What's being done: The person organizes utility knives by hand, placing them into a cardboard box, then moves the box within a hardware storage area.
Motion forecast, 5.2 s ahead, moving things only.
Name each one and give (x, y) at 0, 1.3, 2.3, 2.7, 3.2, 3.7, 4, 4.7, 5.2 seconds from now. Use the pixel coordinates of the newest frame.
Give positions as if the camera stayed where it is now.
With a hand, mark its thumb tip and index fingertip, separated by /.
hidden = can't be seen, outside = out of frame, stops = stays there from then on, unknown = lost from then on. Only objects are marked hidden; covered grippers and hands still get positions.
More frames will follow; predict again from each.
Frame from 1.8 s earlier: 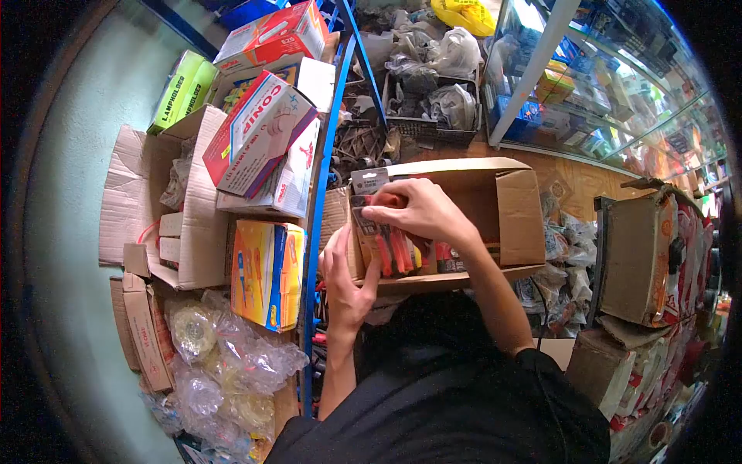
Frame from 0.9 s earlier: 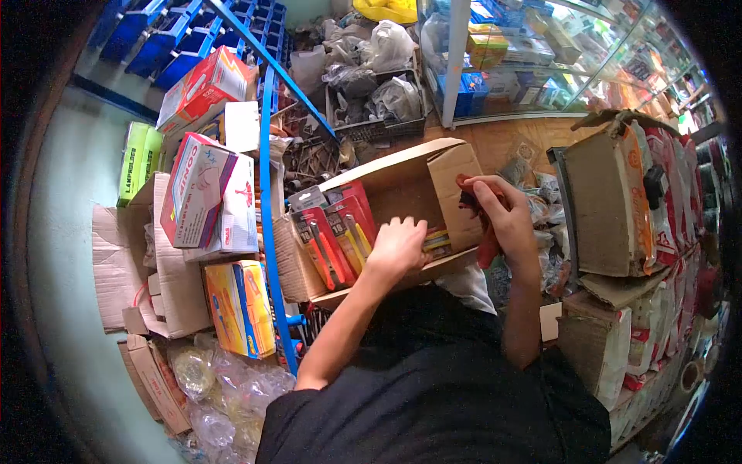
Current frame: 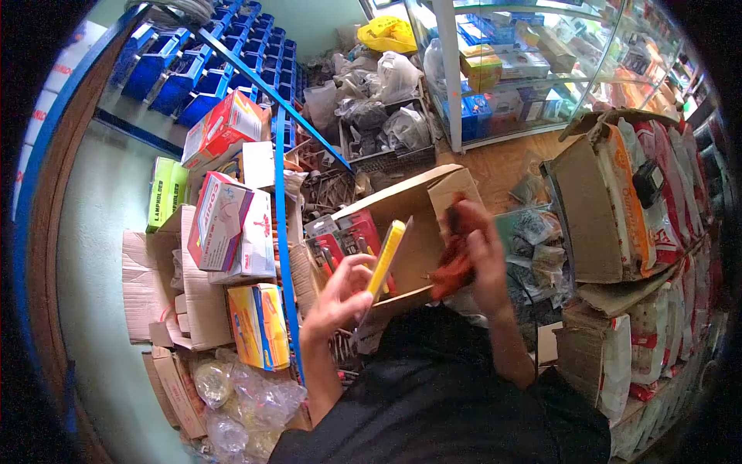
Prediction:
rust-red cloth: (454, 253) (348, 315) (322, 252) (315, 259) (307, 272) (341, 324) (407, 339) (330, 312) (332, 295)
yellow-and-black utility knife pack: (384, 267) (337, 290) (363, 305) (370, 315) (356, 295) (320, 282) (331, 282) (335, 279) (313, 276)
left hand: (373, 297)/(372, 257) (307, 286)/(330, 268) (326, 275)/(338, 255) (338, 278)/(349, 260) (341, 280)/(352, 267) (296, 265)/(307, 259) (302, 269)/(321, 252) (316, 270)/(332, 242) (289, 276)/(299, 247)
right hand: (472, 231)/(458, 210) (343, 343)/(332, 310) (326, 272)/(324, 240) (323, 308)/(302, 287) (318, 303)/(301, 287) (351, 359)/(339, 352) (370, 303)/(365, 302) (343, 353)/(317, 332) (334, 335)/(309, 313)

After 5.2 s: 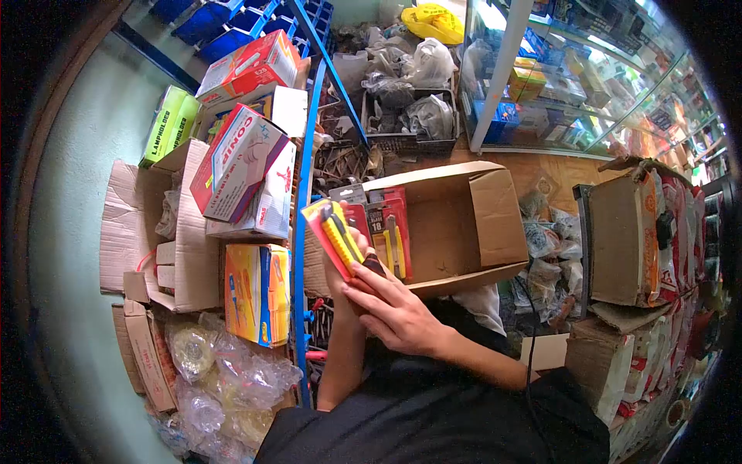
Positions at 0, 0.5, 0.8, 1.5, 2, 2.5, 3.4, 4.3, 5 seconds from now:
rust-red cloth: (371, 271) (361, 277) (371, 278) (395, 280) (380, 221) (399, 212) (406, 280) (397, 248) (414, 333)
yellow-and-black utility knife pack: (342, 246) (341, 243) (391, 279) (386, 255) (381, 275) (373, 264) (358, 244) (376, 258) (358, 227)
left hand: (317, 242)/(337, 211) (317, 242)/(333, 211) (377, 255)/(384, 232) (360, 234)/(375, 223) (344, 246)/(361, 215) (332, 248)/(368, 222) (311, 213)/(347, 195) (346, 224)/(382, 219) (286, 206)/(316, 168)
right hand: (363, 317)/(344, 289) (364, 298)/(358, 250) (385, 233)/(385, 186) (408, 243)/(384, 211) (375, 238)/(379, 187) (386, 239)/(382, 190) (395, 284)/(387, 255) (378, 248)/(384, 230) (397, 281)/(391, 284)

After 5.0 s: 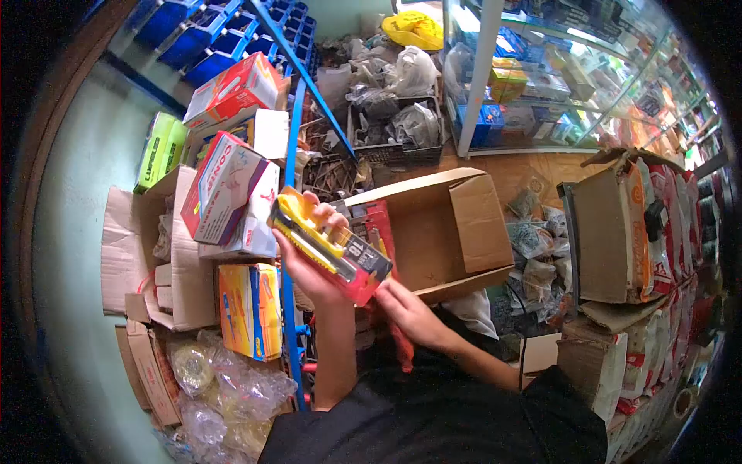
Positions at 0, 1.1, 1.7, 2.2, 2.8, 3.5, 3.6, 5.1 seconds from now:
rust-red cloth: (401, 342) (489, 297) (520, 258) (651, 268) (643, 264) stops
yellow-and-black utility knife pack: (330, 246) (444, 227) hidden hidden (440, 217) stops
yellow utility knife pack: (373, 230) (373, 230) (373, 230) (373, 230) (380, 253) (433, 255) (437, 253) (448, 233)
left hand: (266, 229)/(291, 191) (428, 235)/(415, 226) (436, 265)/(447, 235) (427, 232)/(437, 216) (334, 272)/(334, 258) (425, 275)/(423, 225) (426, 274)/(429, 225) (365, 239)/(368, 223)
right hand: (377, 294)/(373, 296) (486, 261)/(493, 247) (544, 246)/(541, 213) (651, 244)/(681, 242) (383, 235)/(396, 207) (452, 242)/(452, 239) (453, 240)/(452, 239) (410, 230)/(425, 204)

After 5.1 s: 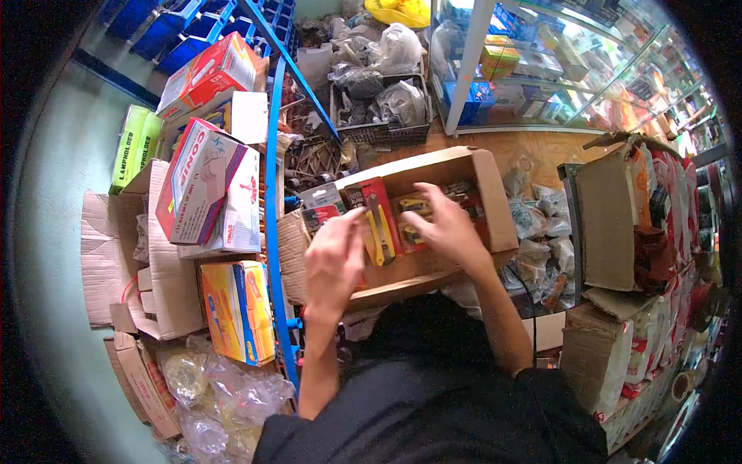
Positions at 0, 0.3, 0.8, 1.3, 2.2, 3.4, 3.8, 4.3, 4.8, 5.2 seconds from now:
yellow utility knife pack: (378, 223) (384, 230) (466, 236) (465, 245) (428, 255) stops
orange utility knife pack: (328, 232) (328, 232) (328, 232) (328, 232) (334, 244) (362, 225) (280, 275) (302, 249) (377, 235) (303, 254)
green-and-grey knife pack: (322, 198) (322, 198) (322, 198) (322, 198) (322, 198) (398, 208) (369, 219) (371, 218) (365, 216) (365, 216)
yellow utility knife pack: hidden hidden hidden hidden hidden hidden hidden hidden (395, 229) (373, 247)
left hand: (359, 228)/(361, 210) (366, 253)/(350, 222) (438, 263)/(447, 225) (431, 258)/(445, 242) (344, 237)/(306, 210) (371, 247)/(342, 196) (287, 275)/(251, 243) (345, 264)/(297, 211) (386, 259)/(376, 200) (343, 268)/(294, 212)
right hand: (407, 215)/(421, 186) (388, 220)/(398, 187) (494, 201)/(495, 179) (478, 210)/(481, 189) (397, 221)/(396, 206) (411, 209)/(420, 187) (410, 204)/(410, 208) (406, 209)/(414, 208) (409, 205)/(407, 212) (405, 235)/(411, 223)

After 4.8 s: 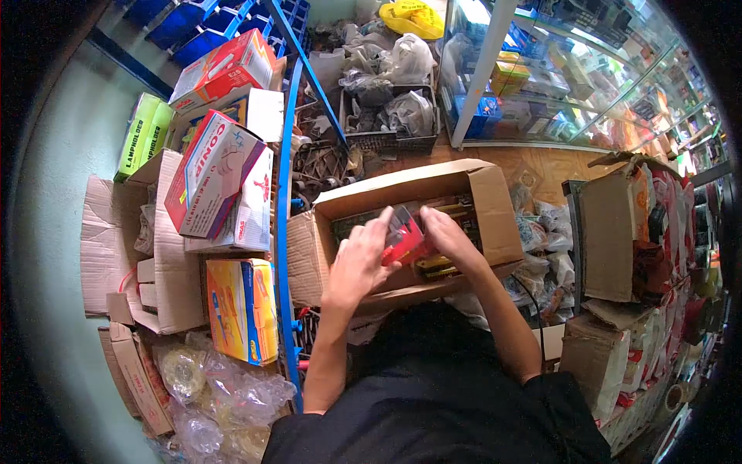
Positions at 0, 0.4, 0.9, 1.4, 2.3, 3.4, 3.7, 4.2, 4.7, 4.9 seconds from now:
brown cardboard box: (406, 234) (406, 234) (406, 234) (406, 234) (406, 234) (406, 234) (406, 234) (406, 234) (417, 236) (424, 237)
orange utility knife pack: (392, 240) (324, 253) (390, 249) (398, 275) stops
yellow utility knife pack: (405, 235) (378, 252) (388, 251) (400, 250) (398, 249) (390, 247) (392, 235) stops
left hand: (396, 265)/(390, 206) (357, 270)/(313, 213) (400, 272)/(405, 211) (381, 258)/(386, 237) (377, 249)/(371, 244) (368, 243)/(371, 233) (328, 268)/(324, 253) (306, 311)/(316, 292) (323, 287)/(319, 280) (346, 287)/(335, 282)
right hand: (419, 213)/(416, 221) (413, 243)/(418, 231) (424, 210)/(426, 208) (425, 258)/(426, 247) (430, 247)/(437, 248) (419, 254)/(432, 253) (434, 230)/(440, 228) (544, 249)/(561, 233) (521, 250)/(533, 235) (523, 248)/(536, 234)

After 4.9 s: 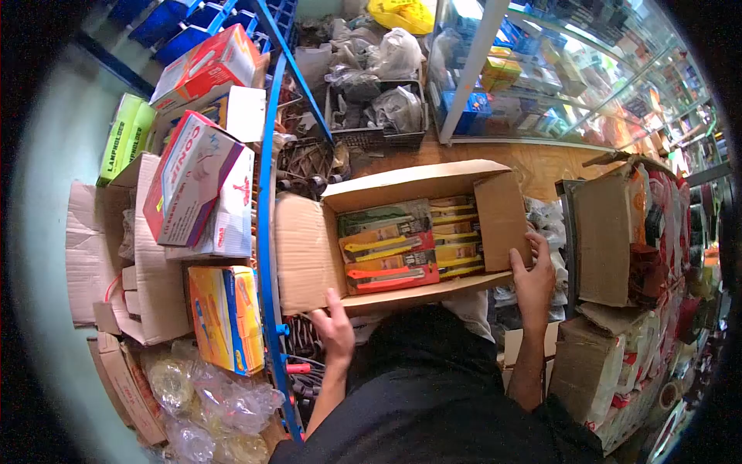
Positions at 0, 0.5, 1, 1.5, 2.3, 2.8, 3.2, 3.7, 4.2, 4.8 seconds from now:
brown cardboard box: (412, 238) (425, 252) (422, 234) (425, 214) (427, 236) (462, 259) (593, 457) hidden outside (638, 383)
left hand: (332, 293)/(321, 287) (341, 284)/(341, 272) (311, 210)/(321, 205) (341, 205)/(313, 169) (336, 251)/(338, 247) (299, 218)/(308, 195) (613, 331)/(611, 245) unknown
right hand: (515, 250)/(529, 236) (536, 273)/(545, 266) (551, 231)/(537, 238) (515, 243)/(531, 233) (503, 199)/(488, 198) (560, 301)/(586, 238) unknown

